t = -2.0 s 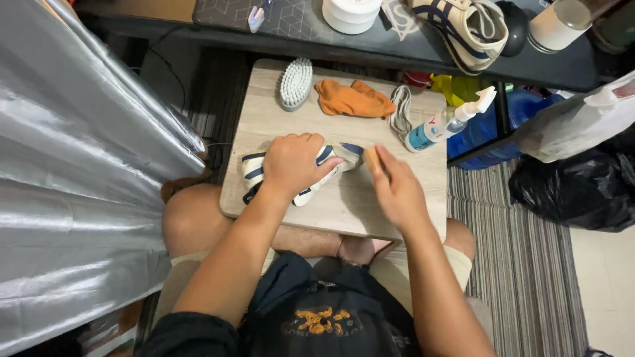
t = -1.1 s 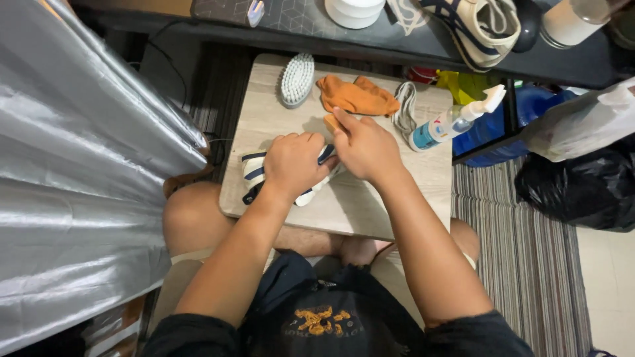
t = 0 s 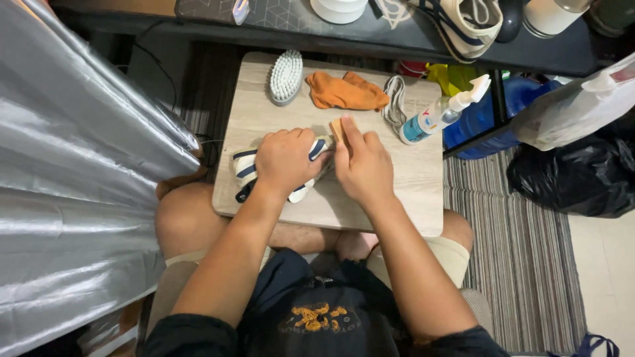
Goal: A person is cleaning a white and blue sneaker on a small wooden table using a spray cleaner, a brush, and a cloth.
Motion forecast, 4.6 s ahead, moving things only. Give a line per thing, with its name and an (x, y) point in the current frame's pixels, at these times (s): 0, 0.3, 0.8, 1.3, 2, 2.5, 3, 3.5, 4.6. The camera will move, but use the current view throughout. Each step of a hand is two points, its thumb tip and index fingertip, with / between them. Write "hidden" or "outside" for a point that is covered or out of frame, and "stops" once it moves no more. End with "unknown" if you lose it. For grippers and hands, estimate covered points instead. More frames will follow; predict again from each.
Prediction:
wooden scrub brush: (341, 140) (326, 125) (374, 165) (352, 145) (376, 155) (366, 157) (341, 119) (379, 181) (360, 124)
right hand: (339, 146)/(343, 119) (320, 125)/(320, 106) (377, 168)/(377, 142) (352, 149)/(351, 122) (379, 155)/(380, 132) (373, 158)/(370, 132) (346, 114)/(339, 98) (386, 179)/(383, 153) (362, 124)/(360, 99)

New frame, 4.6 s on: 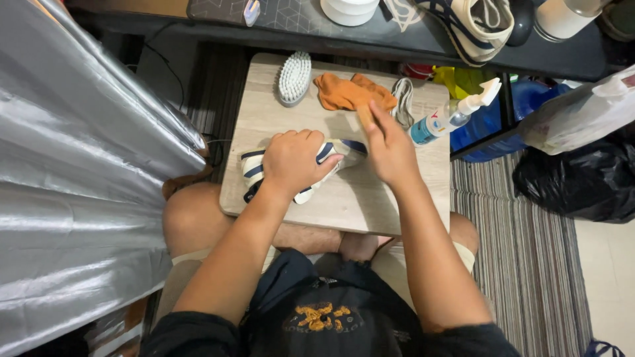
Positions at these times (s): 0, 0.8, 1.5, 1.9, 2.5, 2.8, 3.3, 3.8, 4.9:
wooden scrub brush: (369, 125) (354, 133) (373, 164) (360, 151) (347, 116) (384, 178) (356, 153) (331, 111) (338, 134)
right hand: (372, 126)/(370, 100) (354, 134)/(355, 110) (375, 170)/(378, 142) (360, 158)/(365, 131) (348, 113)/(344, 94) (388, 180)/(388, 153) (355, 159)/(356, 132) (328, 112)/(328, 94) (333, 137)/(337, 115)

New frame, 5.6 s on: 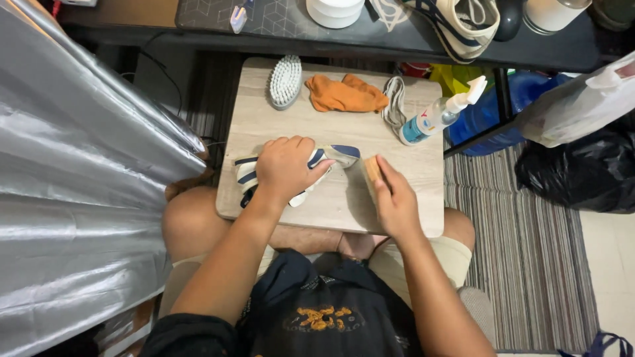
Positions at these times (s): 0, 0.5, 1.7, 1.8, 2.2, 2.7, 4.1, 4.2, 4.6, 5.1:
wooden scrub brush: (375, 178) (352, 146) (358, 148) (350, 136) (366, 139) (373, 174) (343, 140) (338, 132) (343, 117) (358, 170)
right hand: (380, 181)/(380, 155) (353, 149)/(355, 123) (362, 147)/(362, 125) (353, 134)/(351, 114) (370, 138)/(370, 116) (378, 175)/(380, 150) (343, 146)/(345, 121) (335, 136)/(336, 117) (345, 119)/(345, 93) (359, 179)/(362, 150)

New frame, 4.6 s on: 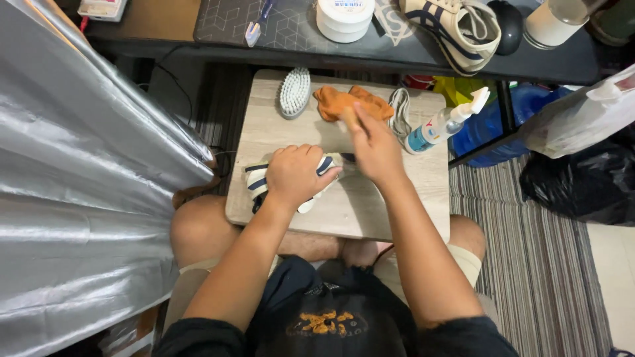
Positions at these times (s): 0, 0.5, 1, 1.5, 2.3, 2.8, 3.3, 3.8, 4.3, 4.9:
wooden scrub brush: (351, 126) (366, 177) (332, 130) (376, 184) (341, 126) (385, 182) (333, 139) (381, 168) (338, 147) (362, 159)
right hand: (353, 127)/(353, 103) (366, 185)/(369, 158) (328, 131)/(328, 113) (377, 193)/(380, 165) (341, 130)/(341, 106) (385, 190)/(387, 162) (330, 143)/(330, 122) (383, 172)/(385, 148) (337, 154)/(340, 130) (361, 164)/(364, 140)

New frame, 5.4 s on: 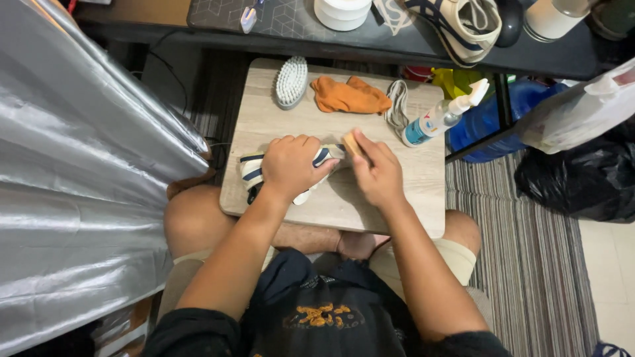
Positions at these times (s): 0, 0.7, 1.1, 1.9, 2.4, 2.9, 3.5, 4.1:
white and blue sneaker without laces: (298, 170) (297, 169) (298, 169) (297, 169) (298, 170) (299, 170) (299, 171) (263, 184)
wooden scrub brush: (355, 152) (375, 157) (365, 160) (387, 175) (355, 134) (366, 128) (393, 135) hidden
left hand: (335, 161)/(312, 154) (334, 160)/(310, 153) (335, 159)/(312, 154) (335, 159)/(311, 153) (336, 162)/(312, 155) (335, 163)/(312, 155) (335, 165)/(313, 157) (298, 181)/(279, 167)
right hand: (355, 156)/(356, 132) (377, 158)/(379, 135) (367, 164)/(369, 139) (391, 177)/(394, 155) (355, 134)/(356, 114) (378, 122)/(372, 124) (382, 148)/(399, 138) (376, 135)/(388, 116)

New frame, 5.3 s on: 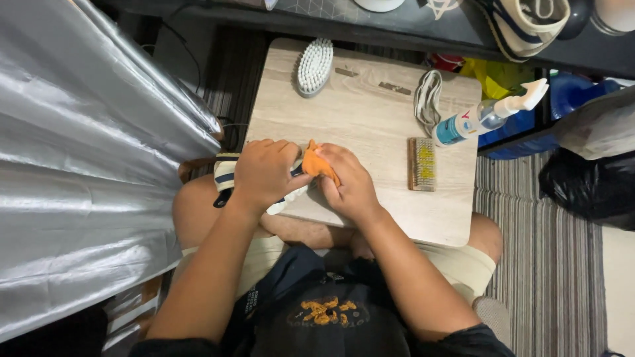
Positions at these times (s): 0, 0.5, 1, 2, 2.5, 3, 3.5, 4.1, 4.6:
orange cloth: (320, 165) (338, 172) (357, 180) (344, 185) (311, 165) (349, 190) (324, 168) (351, 184) (330, 168)
right hand: (323, 172)/(314, 153) (341, 177)/(338, 158) (364, 177)/(363, 160) (354, 190)/(342, 174) (319, 178)/(302, 159) (359, 191)/(353, 170) (333, 185)/(317, 164) (353, 190)/(351, 170) (341, 181)/(324, 163)

